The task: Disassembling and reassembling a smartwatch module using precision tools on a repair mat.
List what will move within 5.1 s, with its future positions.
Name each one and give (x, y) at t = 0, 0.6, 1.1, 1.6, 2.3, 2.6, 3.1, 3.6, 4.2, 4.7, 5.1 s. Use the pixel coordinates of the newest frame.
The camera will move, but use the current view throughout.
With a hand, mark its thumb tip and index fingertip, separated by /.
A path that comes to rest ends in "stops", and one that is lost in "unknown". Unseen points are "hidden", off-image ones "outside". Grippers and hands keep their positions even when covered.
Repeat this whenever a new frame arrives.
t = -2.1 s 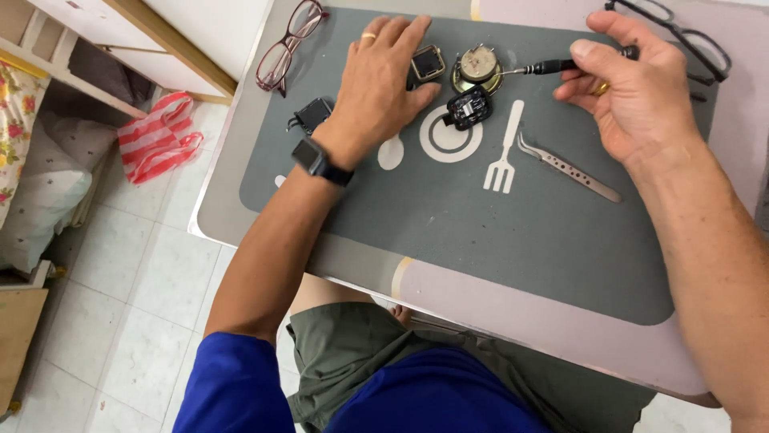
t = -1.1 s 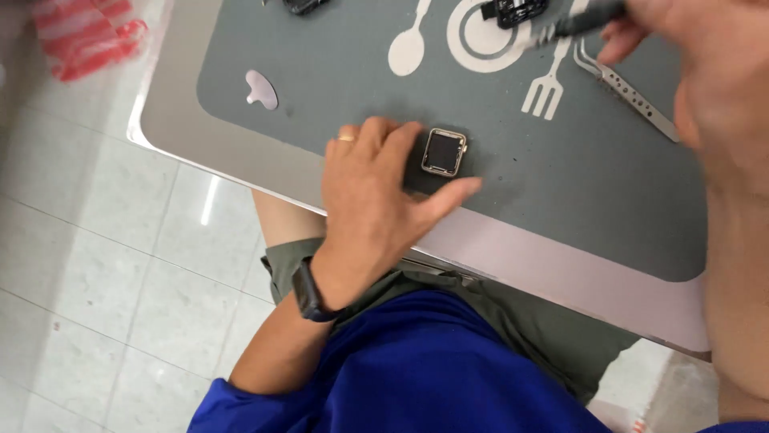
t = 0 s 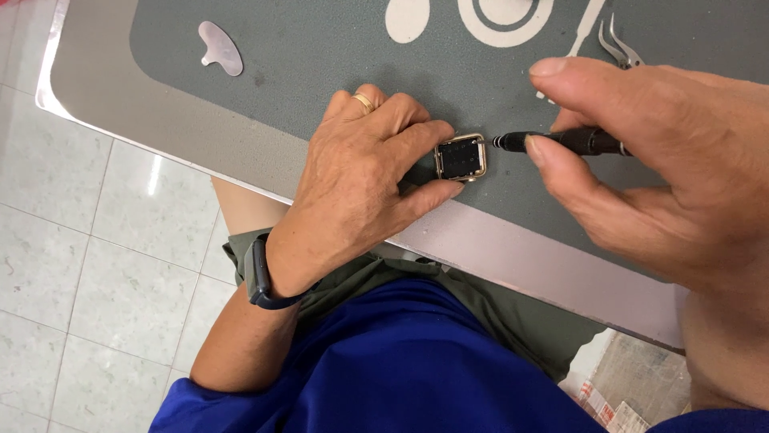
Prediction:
black precision screwdriver: (565, 142) (560, 141) (521, 135) (514, 107) (518, 118) (514, 119) (523, 122) (484, 140) (493, 137) (502, 133) (498, 138)
right hand: (540, 123)/(543, 81) (534, 118)/(534, 84) (524, 102)/(476, 77) (453, 81)/(457, 52) (494, 78)/(450, 61) (499, 82)/(450, 67) (468, 96)/(472, 79) (482, 117)/(447, 104) (476, 110)/(441, 95) (486, 113)/(451, 66) (488, 99)/(439, 84)

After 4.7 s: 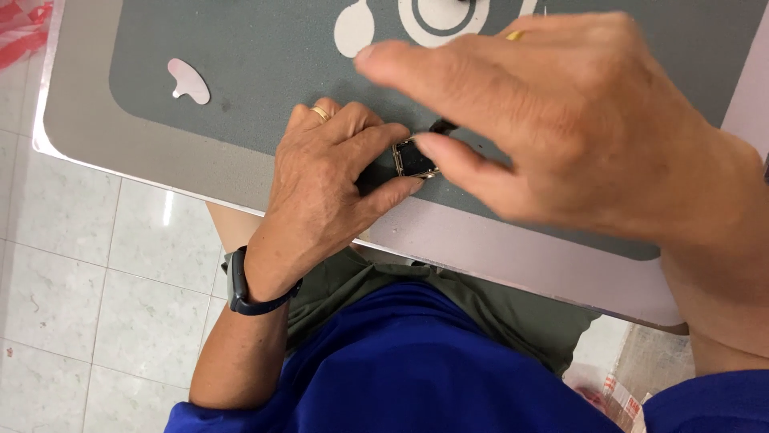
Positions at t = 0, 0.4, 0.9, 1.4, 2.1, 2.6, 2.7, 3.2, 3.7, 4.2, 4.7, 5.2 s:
black precision screwdriver: (442, 126) (439, 131) (436, 137) hidden hidden hidden hidden hidden hidden hidden hidden (461, 129)
left hand: (425, 172)/(406, 135) (424, 173)/(406, 131) (422, 174)/(409, 134) (419, 172)/(417, 129) (420, 169)/(408, 132) (417, 175)/(415, 133) (417, 166)/(380, 157) (420, 177)/(405, 141) (419, 176)/(407, 139) (420, 176)/(408, 142) (420, 177)/(410, 133) (421, 177)/(409, 134)
right hand: (428, 109)/(381, 70) (425, 96)/(371, 87) (428, 124)/(387, 87) (407, 113)/(405, 107) (414, 104)/(368, 111) (424, 90)/(375, 109) (446, 134)/(342, 132) (403, 109)/(407, 105) (440, 119)/(362, 112) (391, 105)/(405, 89) (418, 107)/(382, 109) (416, 92)/(409, 88)

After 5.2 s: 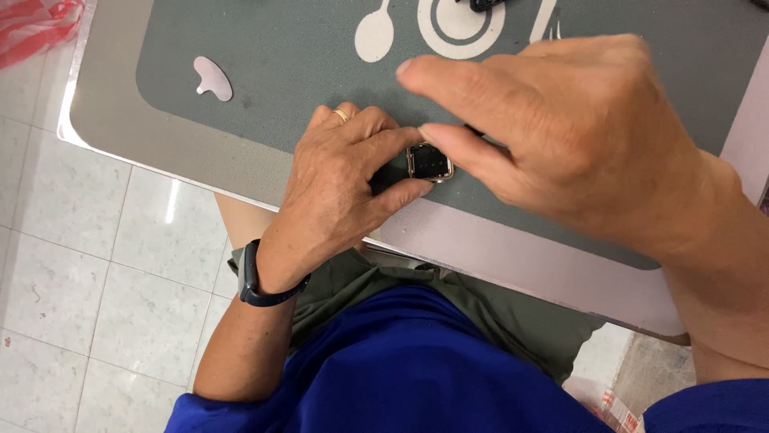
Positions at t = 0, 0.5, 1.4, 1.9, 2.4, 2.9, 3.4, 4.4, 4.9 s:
left hand: (433, 178)/(423, 136) (430, 177)/(427, 134) (432, 176)/(427, 132) (430, 175)/(396, 161) (437, 178)/(427, 139) (435, 172)/(425, 142) (438, 175)/(425, 139) (438, 178)/(427, 136) (437, 176)/(423, 146)
right hand: (434, 94)/(429, 90) (462, 110)/(390, 112) (435, 93)/(388, 77) (463, 118)/(374, 106) (431, 90)/(411, 86) (460, 117)/(393, 112) (453, 88)/(420, 78) (425, 102)/(421, 92) (478, 133)/(389, 125)

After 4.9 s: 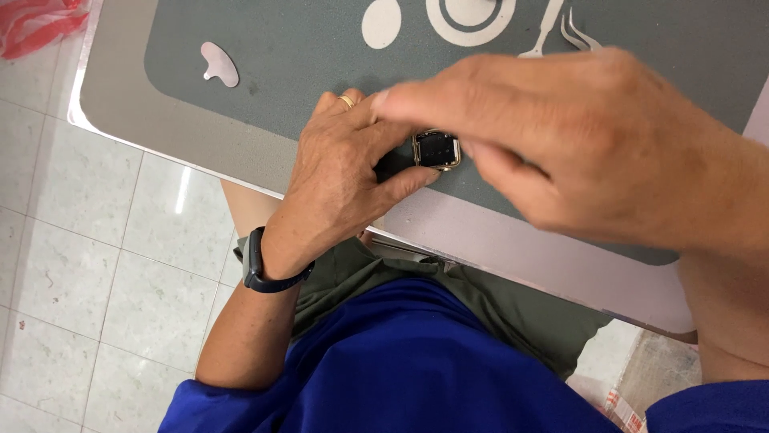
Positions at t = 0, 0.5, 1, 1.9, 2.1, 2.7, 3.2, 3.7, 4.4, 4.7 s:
black precision screwdriver: hidden hidden (473, 122) (489, 110) (504, 106) (458, 130) hidden hidden hidden (478, 117)
right hand: (479, 119)/(388, 109) (450, 98)/(427, 82) (474, 110)/(408, 78) (472, 100)/(431, 63) (455, 114)/(504, 85) (485, 112)/(414, 96) (461, 90)/(455, 97) (476, 114)/(407, 94) (463, 102)/(403, 79) (473, 99)/(411, 74)

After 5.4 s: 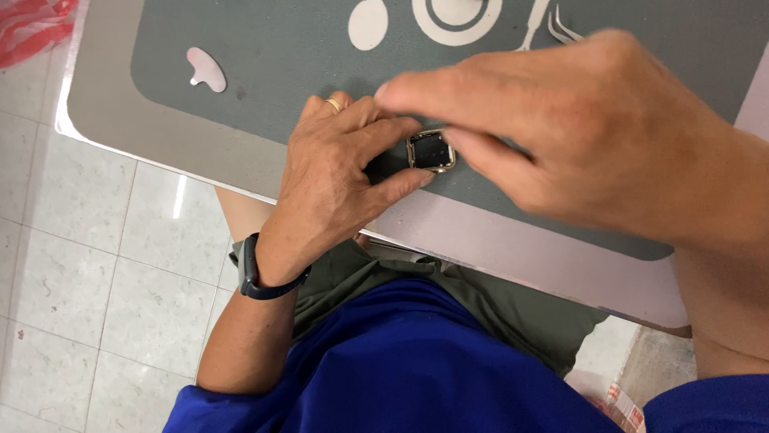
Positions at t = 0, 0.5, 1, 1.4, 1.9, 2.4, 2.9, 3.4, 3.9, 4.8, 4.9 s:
black precision screwdriver: (478, 110) (485, 104) (482, 106) (479, 108) (475, 110) (470, 113) (466, 116) (493, 118) (465, 119) (478, 113) (479, 112)
right hand: (452, 114)/(394, 103) (443, 82)/(436, 75) (448, 102)/(381, 99) (429, 103)/(396, 92) (455, 99)/(411, 71) (430, 107)/(406, 92) (458, 91)/(391, 68) (437, 105)/(483, 105) (466, 100)/(391, 73) (463, 90)/(414, 94) (463, 113)/(389, 94)

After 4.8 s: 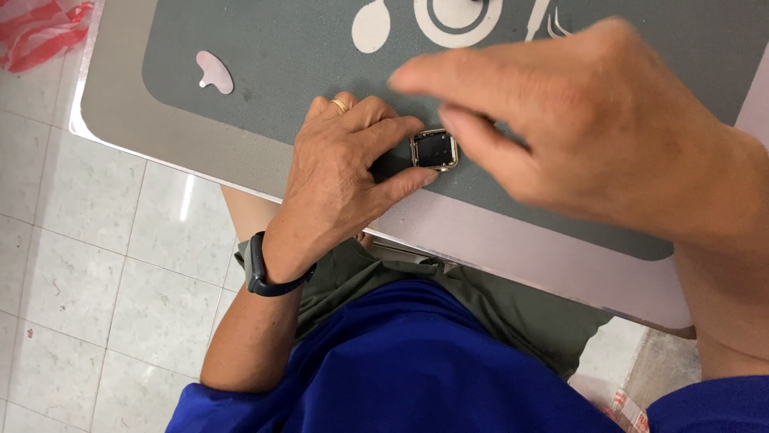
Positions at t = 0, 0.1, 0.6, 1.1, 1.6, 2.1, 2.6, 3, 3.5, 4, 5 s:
left hand: (439, 165)/(423, 131) (437, 164)/(423, 131) (438, 165)/(425, 129) (435, 164)/(411, 136) (436, 166)/(424, 128) (433, 165)/(424, 121) (434, 164)/(428, 116) (433, 166)/(426, 122) stops
right hand: (462, 89)/(414, 92) (462, 111)/(390, 92) (444, 89)/(439, 75) (442, 108)/(380, 101) (443, 79)/(411, 75) (430, 86)/(414, 98) (443, 88)/(381, 61) (437, 94)/(397, 87) (423, 85)/(424, 68) (467, 100)/(397, 89) (453, 91)/(432, 42)

